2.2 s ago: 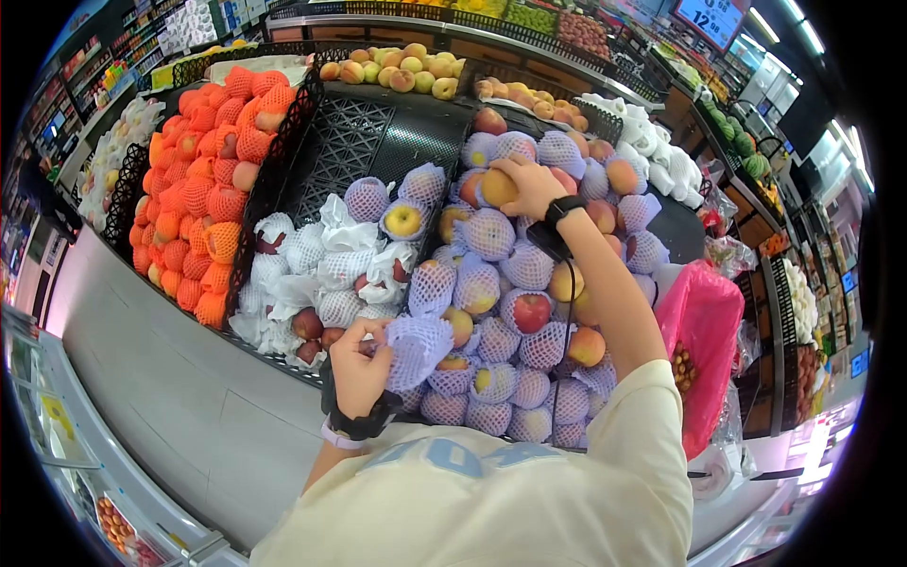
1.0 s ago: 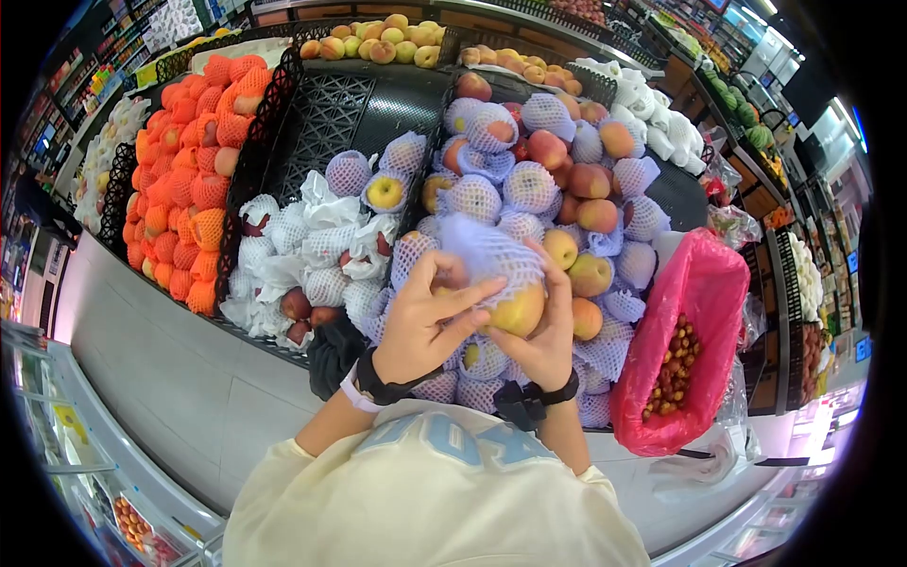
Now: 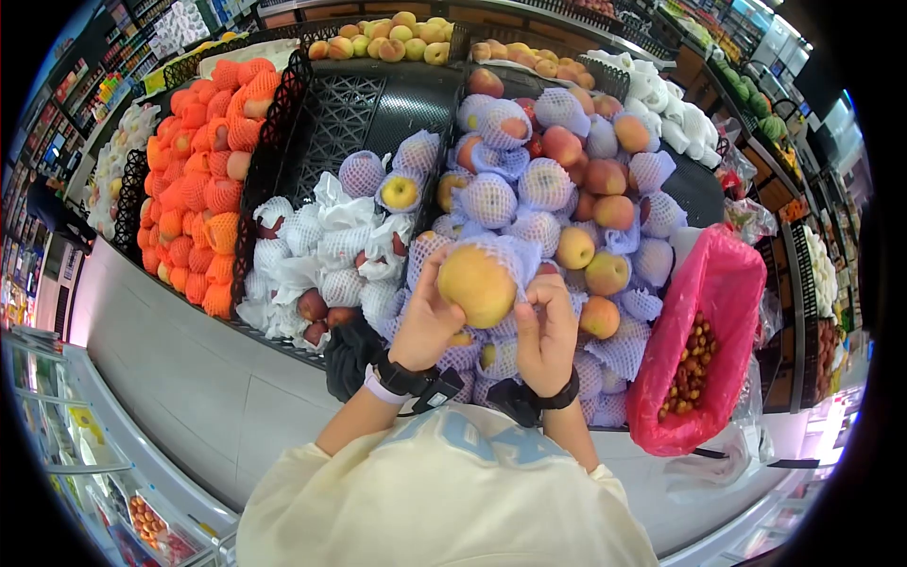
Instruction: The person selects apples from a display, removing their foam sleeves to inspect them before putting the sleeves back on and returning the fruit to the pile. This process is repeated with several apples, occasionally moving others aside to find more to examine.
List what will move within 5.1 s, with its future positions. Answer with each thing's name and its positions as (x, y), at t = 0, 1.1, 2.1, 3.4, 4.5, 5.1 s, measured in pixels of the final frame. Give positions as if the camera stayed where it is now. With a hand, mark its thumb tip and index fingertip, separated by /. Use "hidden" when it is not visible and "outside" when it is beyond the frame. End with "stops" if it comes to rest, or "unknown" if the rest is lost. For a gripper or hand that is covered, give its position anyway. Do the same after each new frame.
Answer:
yellow apple: (476, 285) (495, 308) (467, 298) (355, 125) (379, 136) (379, 136)
purple foam net sleeve: (505, 262) (497, 281) (471, 276) (366, 114) (381, 131) (381, 131)
reddish apple in purple foam net: (505, 123) (505, 123) (505, 123) (505, 123) (517, 119) (514, 107)
left hand: (462, 297)/(447, 243) (453, 304)/(444, 292) (482, 337)/(435, 253) (355, 119)/(349, 99) (522, 128)/(510, 89) (524, 111)/(510, 75)
right hand: (514, 301)/(523, 298) (483, 346)/(541, 288) (508, 307)/(512, 295) (535, 321)/(536, 302) (522, 336)/(522, 321) (531, 344)/(531, 332)

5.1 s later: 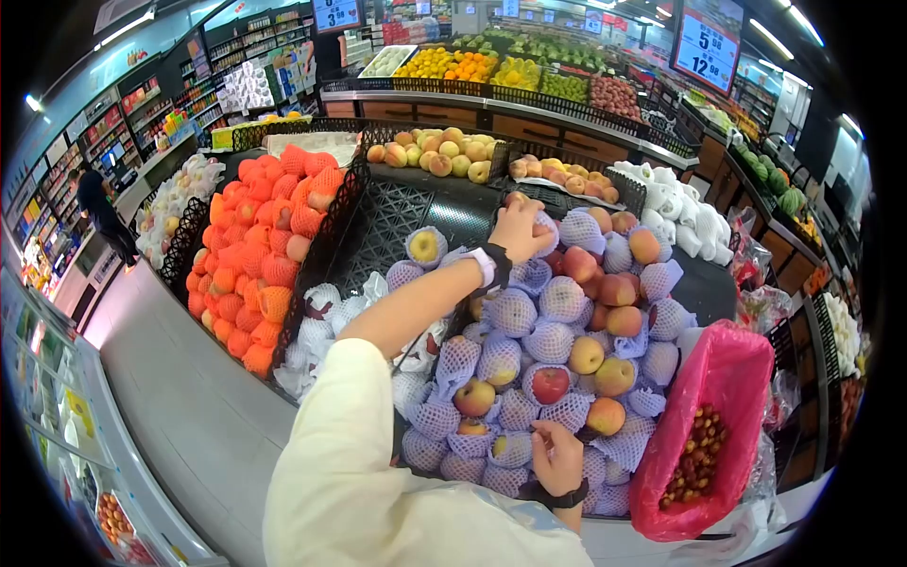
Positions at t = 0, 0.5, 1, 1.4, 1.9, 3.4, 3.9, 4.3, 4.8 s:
reddish apple in purple foam net: (537, 234) (491, 364) (497, 384) (498, 386) (436, 234) (470, 236) stops
purple foam net sleeve: (529, 275) (529, 275) (529, 275) (529, 275) (529, 275) (539, 277) (536, 283) (531, 397) (540, 418)
left hand: (548, 234)/(539, 202) (472, 359)/(476, 338) (459, 358)/(493, 353) (471, 374)/(485, 357) (449, 250)/(427, 205) (527, 269)/(528, 261) (533, 275)/(544, 266) (521, 421)/(517, 401) (505, 431)/(484, 255)
right hand: (537, 433)/(537, 423) (542, 395)/(545, 375) (517, 398)/(532, 396) (508, 403)/(519, 396) (582, 473)/(599, 475) (525, 527)/(584, 488) (571, 419)/(586, 389) (540, 413)/(546, 391) (577, 433)/(569, 415)

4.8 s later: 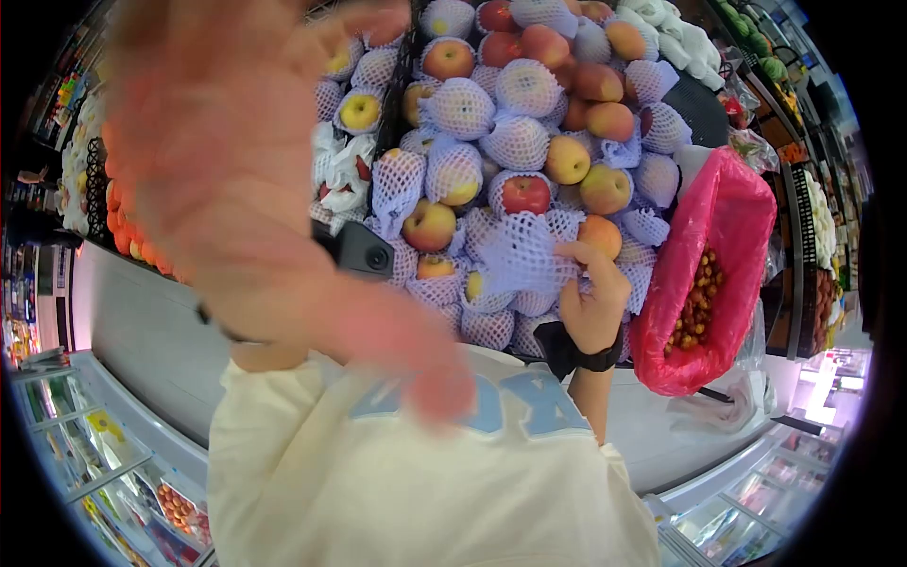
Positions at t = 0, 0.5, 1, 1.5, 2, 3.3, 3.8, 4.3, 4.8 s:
purple foam net sleeve: (524, 254) (533, 264) (533, 262) (559, 246) (518, 247) (468, 236) (484, 195) (536, 223) (533, 220)
orange-red and yellow apple: (598, 237) (598, 237) (598, 237) (598, 237) (598, 237) (599, 239) (609, 261) (544, 257) (528, 246)
right hand: (576, 273)/(564, 247) (583, 282)/(571, 256) (579, 284)/(571, 257) (565, 264)/(585, 253) (527, 270)/(543, 263) (593, 250)/(614, 230) (600, 277)/(630, 242) (535, 278)/(557, 231) (514, 259)/(558, 222)

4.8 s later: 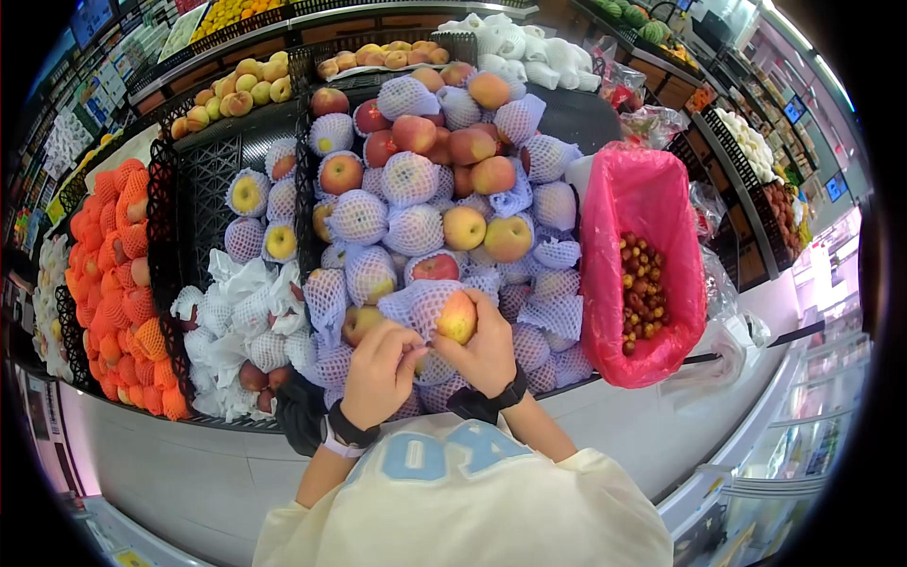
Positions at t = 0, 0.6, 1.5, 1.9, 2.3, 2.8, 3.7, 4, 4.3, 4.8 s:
purple foam net sleeve: (415, 305) (431, 299) (390, 326) (394, 318) (402, 313) (398, 348) (395, 335) (379, 328) (389, 332) (377, 341)
orange-red and yellow apple: (448, 316) (444, 306) (390, 321) (412, 318) (422, 315) (422, 345) (395, 323) (383, 321) (392, 326) (380, 336)
left hand: (422, 348)/(415, 340) (440, 355)/(422, 331) (419, 370)/(361, 280) (406, 354)/(366, 283) (375, 332)/(373, 325) (357, 364)/(344, 350) (425, 376)/(357, 293) (404, 350)/(355, 295) (364, 326)/(367, 299) (351, 327)/(373, 299)
right hand: (431, 334)/(460, 289) (440, 322)/(462, 279) (451, 321)/(427, 290) (416, 356)/(408, 275) (424, 351)/(430, 267) (436, 388)/(426, 299) (402, 354)/(387, 310) (407, 349)/(367, 316) (409, 360)/(377, 317) (404, 371)/(370, 339)

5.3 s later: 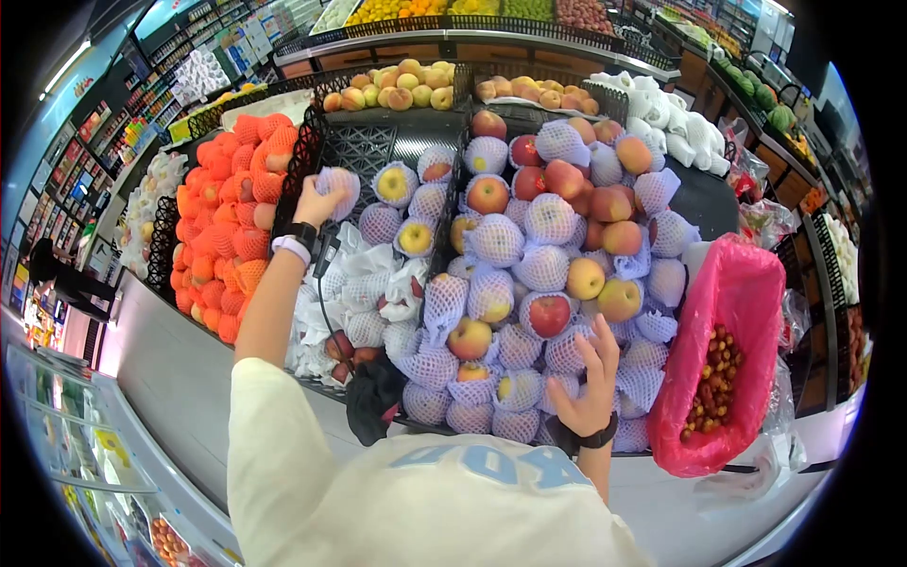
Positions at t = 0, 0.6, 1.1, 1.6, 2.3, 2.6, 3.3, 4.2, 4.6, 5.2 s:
purple foam net sleeve: (336, 191) (343, 229) stops
orange-red and yellow apple: (336, 191) (343, 229) stops
deep red apple in purple foam net: (547, 313) (547, 313) (547, 313) (563, 319) (542, 336) (557, 337) (508, 322) (512, 349) (505, 356) (466, 343)
left hand: (346, 187)/(324, 175) (355, 230)/(328, 228) (353, 220)/(321, 220) (379, 247)/(362, 214) (501, 357)/(497, 344) (511, 371)/(515, 364) (497, 350)/(467, 318) (494, 376)/(475, 332) (500, 381)/(482, 328) (471, 368)/(448, 308)
right hand: (553, 377)/(578, 334) (565, 378)/(585, 340) (529, 334)/(578, 284) (542, 335)/(592, 289) (511, 386)/(571, 299) (514, 393)/(590, 315) (538, 348)/(554, 309) (496, 380)/(530, 314) (488, 399)/(534, 323) (476, 391)/(506, 315)

